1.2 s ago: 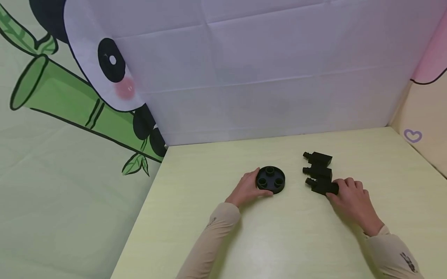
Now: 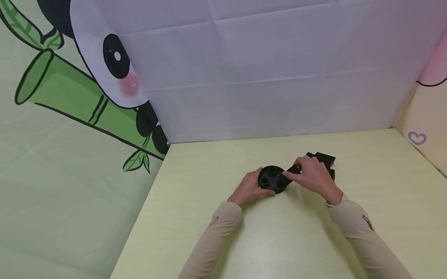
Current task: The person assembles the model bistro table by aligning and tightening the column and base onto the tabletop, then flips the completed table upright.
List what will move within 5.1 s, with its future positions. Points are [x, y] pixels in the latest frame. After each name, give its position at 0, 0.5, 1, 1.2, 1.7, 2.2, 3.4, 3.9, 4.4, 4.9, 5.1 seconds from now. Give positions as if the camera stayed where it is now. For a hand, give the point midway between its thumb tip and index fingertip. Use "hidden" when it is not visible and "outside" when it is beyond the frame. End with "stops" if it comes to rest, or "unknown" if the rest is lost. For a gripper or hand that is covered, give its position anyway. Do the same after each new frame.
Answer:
black table leg with threaded tip: [290, 174] [283, 171] [282, 171] [282, 171] [282, 170] [285, 173] [286, 176] [285, 178] [283, 178] stops
right hand: [283, 172] [276, 167] [275, 165] [274, 165] [275, 166] [279, 170] [282, 177] [279, 178] [276, 176] stops

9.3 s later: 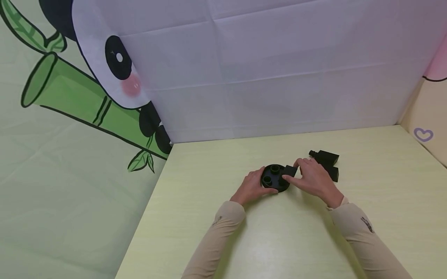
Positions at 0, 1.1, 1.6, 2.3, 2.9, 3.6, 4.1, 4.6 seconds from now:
black table leg with threaded tip: [333, 173] [333, 173] [321, 170] [311, 160] [280, 161] [277, 161] [276, 163] [275, 165]
right hand: [284, 173] [284, 175] [313, 165] [310, 159] [277, 155] [268, 156] [272, 159] [272, 161]

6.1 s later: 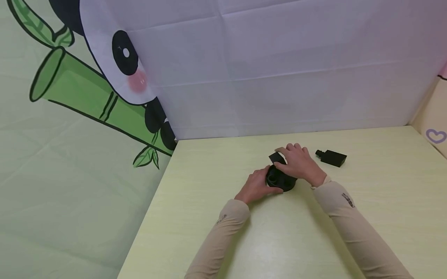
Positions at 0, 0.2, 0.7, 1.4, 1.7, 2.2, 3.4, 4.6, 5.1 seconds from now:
right hand: [269, 157] [269, 156] [272, 155] [273, 156] [271, 150] [276, 151] [279, 157] [278, 163] [276, 161]

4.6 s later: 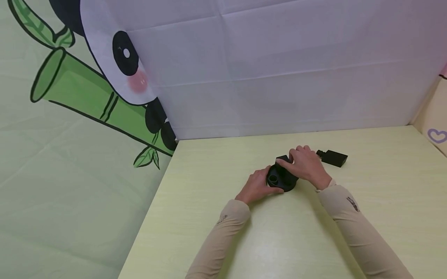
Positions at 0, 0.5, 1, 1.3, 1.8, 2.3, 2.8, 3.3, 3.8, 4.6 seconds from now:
right hand: [279, 163] [276, 162] [275, 161] [275, 162] [272, 159] [271, 157] [273, 156] [274, 157] [272, 153] [276, 153]

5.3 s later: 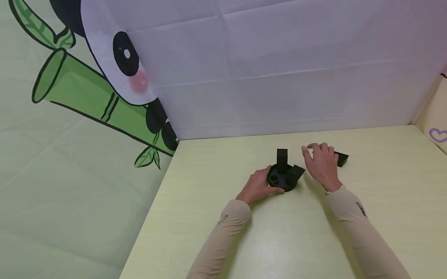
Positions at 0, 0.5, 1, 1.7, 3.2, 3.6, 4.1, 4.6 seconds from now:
black table leg with threaded tip: [342, 159] [333, 157] [332, 158] [296, 156] [277, 168] [277, 171] stops
right hand: [298, 148] [334, 157] [331, 158] [293, 154] [270, 163] [274, 168] [274, 172] [271, 172]

